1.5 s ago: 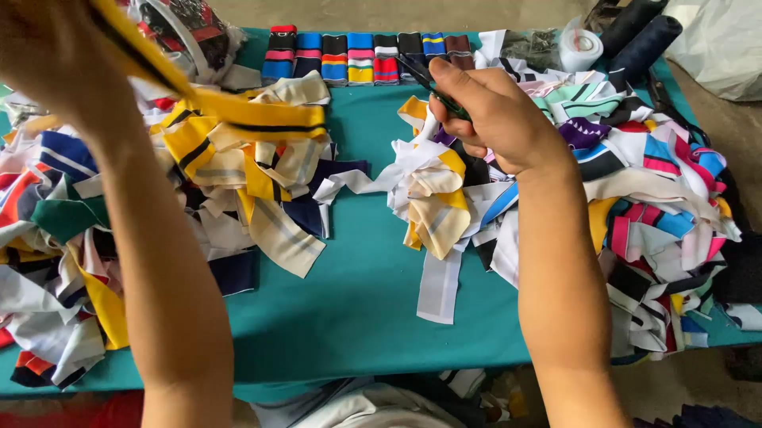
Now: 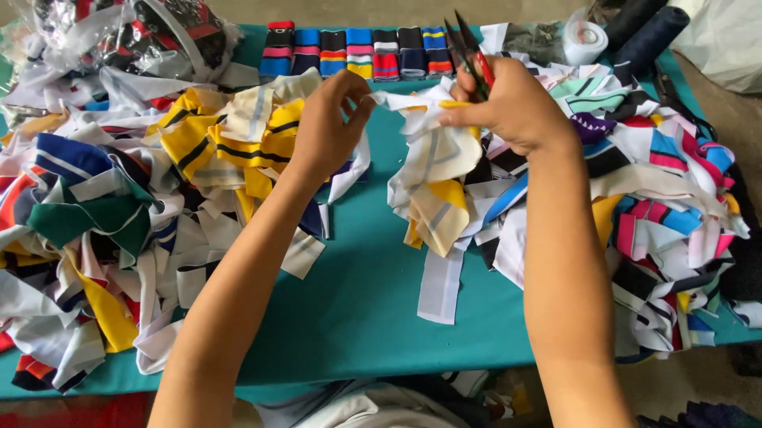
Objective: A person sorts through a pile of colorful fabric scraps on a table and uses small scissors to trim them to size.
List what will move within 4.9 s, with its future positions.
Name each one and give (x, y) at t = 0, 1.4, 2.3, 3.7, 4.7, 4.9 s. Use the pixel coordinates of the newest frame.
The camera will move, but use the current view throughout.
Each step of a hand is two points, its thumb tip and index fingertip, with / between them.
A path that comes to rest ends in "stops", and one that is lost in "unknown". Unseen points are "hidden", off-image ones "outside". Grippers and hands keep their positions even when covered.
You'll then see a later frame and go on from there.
small red and green thread snips: (470, 59) (505, 25) (444, 71) (455, 163) (401, 181) (391, 167)
joined yellow, cream and white fabric scraps: (431, 166) (435, 147) (420, 168) (413, 188) (411, 172) (403, 164)
left hand: (373, 99)/(372, 93) (373, 83)/(398, 168) (385, 101)/(373, 73) (398, 181)/(400, 145) (391, 171)/(382, 115) (381, 161)/(369, 107)
right hand: (439, 120)/(474, 93) (459, 48)/(481, 56) (410, 98)/(418, 82) (408, 169)/(442, 186) (402, 165)/(404, 208) (392, 149)/(398, 193)

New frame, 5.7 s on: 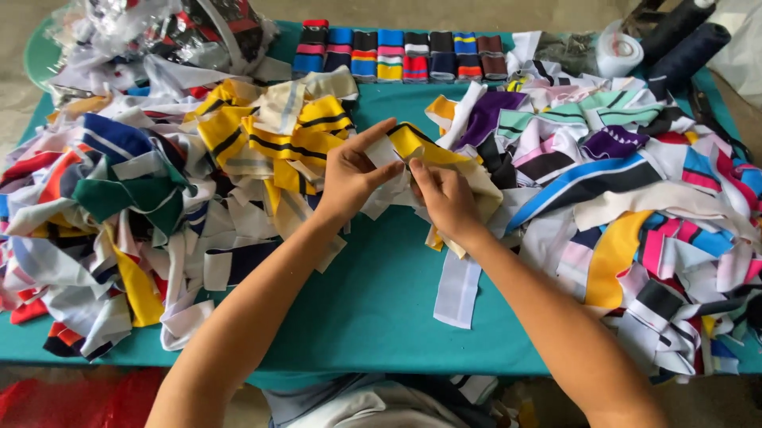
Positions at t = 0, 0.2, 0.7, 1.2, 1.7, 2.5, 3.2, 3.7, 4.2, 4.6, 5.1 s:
left hand: (406, 163)/(393, 116) (405, 166)/(393, 116) (402, 165)/(390, 115) (402, 165)/(391, 115) (398, 163)/(387, 113) (404, 168)/(394, 115) (413, 175)/(401, 118) (417, 181)/(405, 120) (418, 184)/(406, 124) (418, 182)/(403, 117) (418, 182)/(402, 115)

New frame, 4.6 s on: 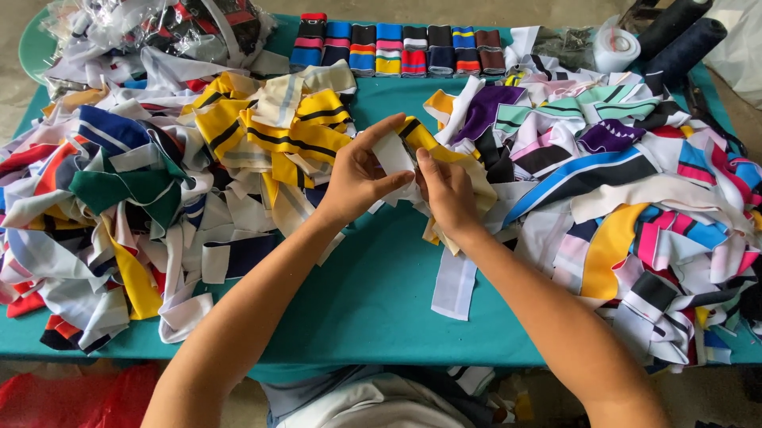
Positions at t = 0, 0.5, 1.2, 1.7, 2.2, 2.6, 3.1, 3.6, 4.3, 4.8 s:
left hand: (416, 175)/(400, 111) (415, 176)/(400, 109) (420, 192)/(408, 115) (421, 190)/(408, 113) (421, 190)/(406, 111) (423, 198)/(411, 116) (423, 202)/(413, 115) (412, 176)/(402, 108) (399, 172)/(402, 114) (392, 159)/(392, 110)

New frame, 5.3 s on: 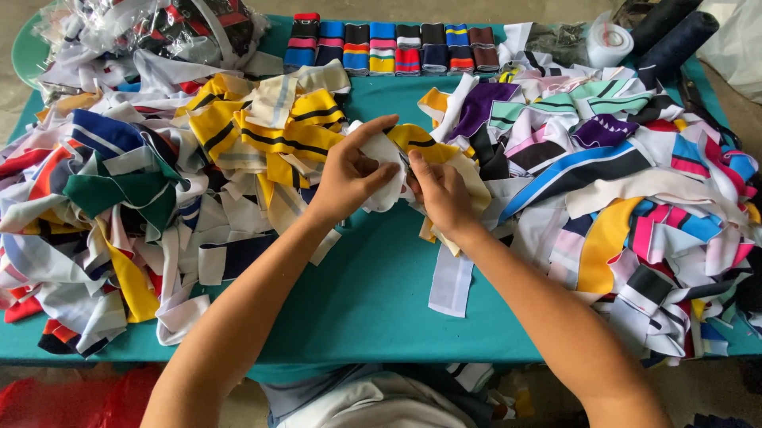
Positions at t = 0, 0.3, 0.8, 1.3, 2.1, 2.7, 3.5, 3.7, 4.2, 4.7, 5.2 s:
left hand: (397, 166)/(393, 113) (397, 169)/(393, 113) (398, 171)/(392, 110) (402, 177)/(399, 114) (408, 191)/(404, 117) (406, 187)/(401, 115) (408, 192)/(404, 112) (408, 183)/(403, 117) (397, 164)/(393, 113) (393, 164)/(382, 92) (391, 150)/(384, 99)

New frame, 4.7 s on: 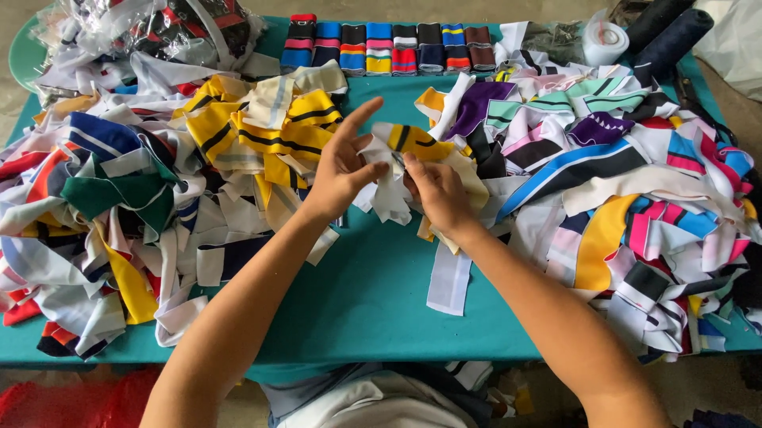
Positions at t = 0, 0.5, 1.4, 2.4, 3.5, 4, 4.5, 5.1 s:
small red and green thread snips: (404, 166) (404, 169) (406, 176) (405, 174) (403, 172) (466, 123) (429, 159) (479, 141)
joined yellow, cream and white fabric scraps: (417, 158) (416, 160) (416, 163) (417, 161) (417, 162) (428, 184) (416, 199) (436, 174)
left hand: (390, 164)/(378, 92) (388, 150)/(380, 99) (390, 170)/(400, 130) (386, 176)/(395, 122) (387, 182)/(398, 122) (385, 176)/(402, 132) (401, 182)/(422, 146) (432, 192)/(426, 175)
right hand: (408, 153)/(412, 195) (403, 147)/(409, 195) (403, 158)/(418, 199) (402, 162)/(417, 201) (401, 157)/(420, 197) (459, 125)/(458, 155) (411, 191)/(405, 180) (437, 148)/(441, 142)

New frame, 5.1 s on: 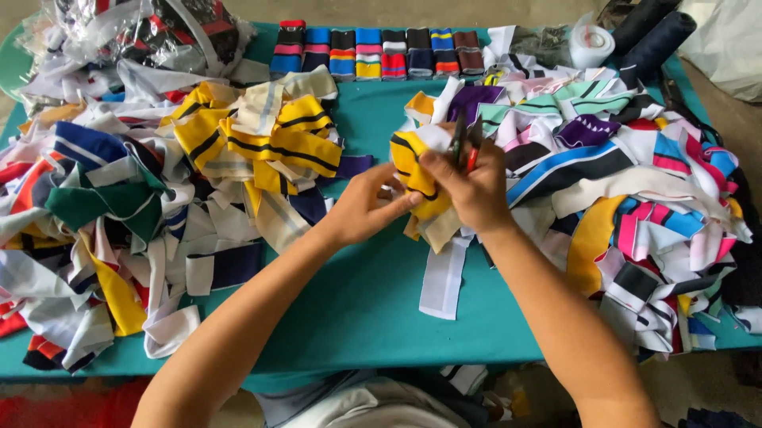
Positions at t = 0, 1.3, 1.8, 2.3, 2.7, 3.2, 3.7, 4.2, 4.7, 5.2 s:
small red and green thread snips: (466, 145) (484, 116) (432, 133) (420, 154) (450, 120) (465, 117) (468, 119) (436, 135) (470, 122) (484, 118)
joined yellow, cream and white fabric scraps: (424, 178) (422, 170) (393, 168) (385, 173) (400, 157) (408, 154) (390, 163) (385, 173) (399, 165) (389, 163)
left hand: (421, 196)/(415, 179) (346, 129)/(408, 161) (338, 127)/(357, 136) (327, 111)/(378, 127) (410, 159)/(394, 178) (377, 148)/(400, 160) (329, 130)/(351, 135) (362, 147)/(366, 153) (354, 125)/(405, 141) (352, 122)/(383, 153)
right hand: (424, 153)/(428, 146) (453, 116)/(466, 149) (416, 131)/(419, 145) (402, 167)/(409, 166) (420, 117)/(433, 129) (439, 113)/(443, 123) (428, 129)/(442, 117) (406, 151)/(409, 119) (433, 134)/(432, 124) (439, 125)/(446, 118)

